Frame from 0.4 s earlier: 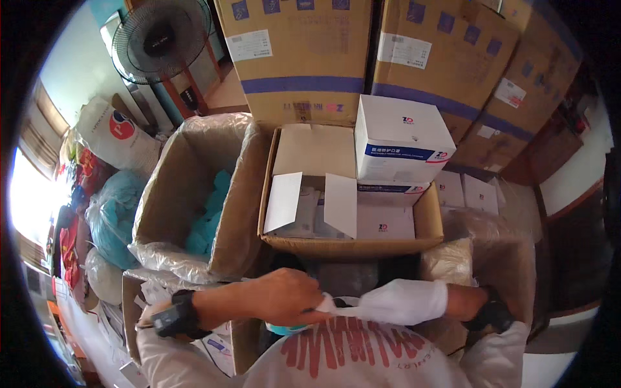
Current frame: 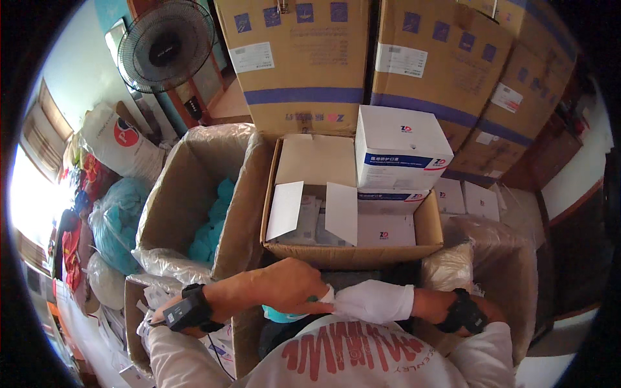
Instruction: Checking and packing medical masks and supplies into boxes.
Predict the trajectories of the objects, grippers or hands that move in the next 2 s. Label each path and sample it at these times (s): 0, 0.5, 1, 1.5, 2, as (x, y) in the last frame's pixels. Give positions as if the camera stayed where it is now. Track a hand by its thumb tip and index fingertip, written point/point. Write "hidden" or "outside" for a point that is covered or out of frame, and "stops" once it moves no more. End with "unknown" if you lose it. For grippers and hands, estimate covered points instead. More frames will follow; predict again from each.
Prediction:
bunch of teal face masks with white straps: (288, 310) (227, 287) (304, 275) (297, 282) (243, 270)
left hand: (329, 310)/(314, 298) (247, 266)/(240, 269) (319, 235)/(317, 253) (322, 255)/(320, 259) (263, 254)/(255, 252)
right hand: (340, 307)/(339, 307) (431, 288)/(430, 295) (339, 245)/(324, 261) (330, 257)/(326, 273) (403, 297)/(403, 303)

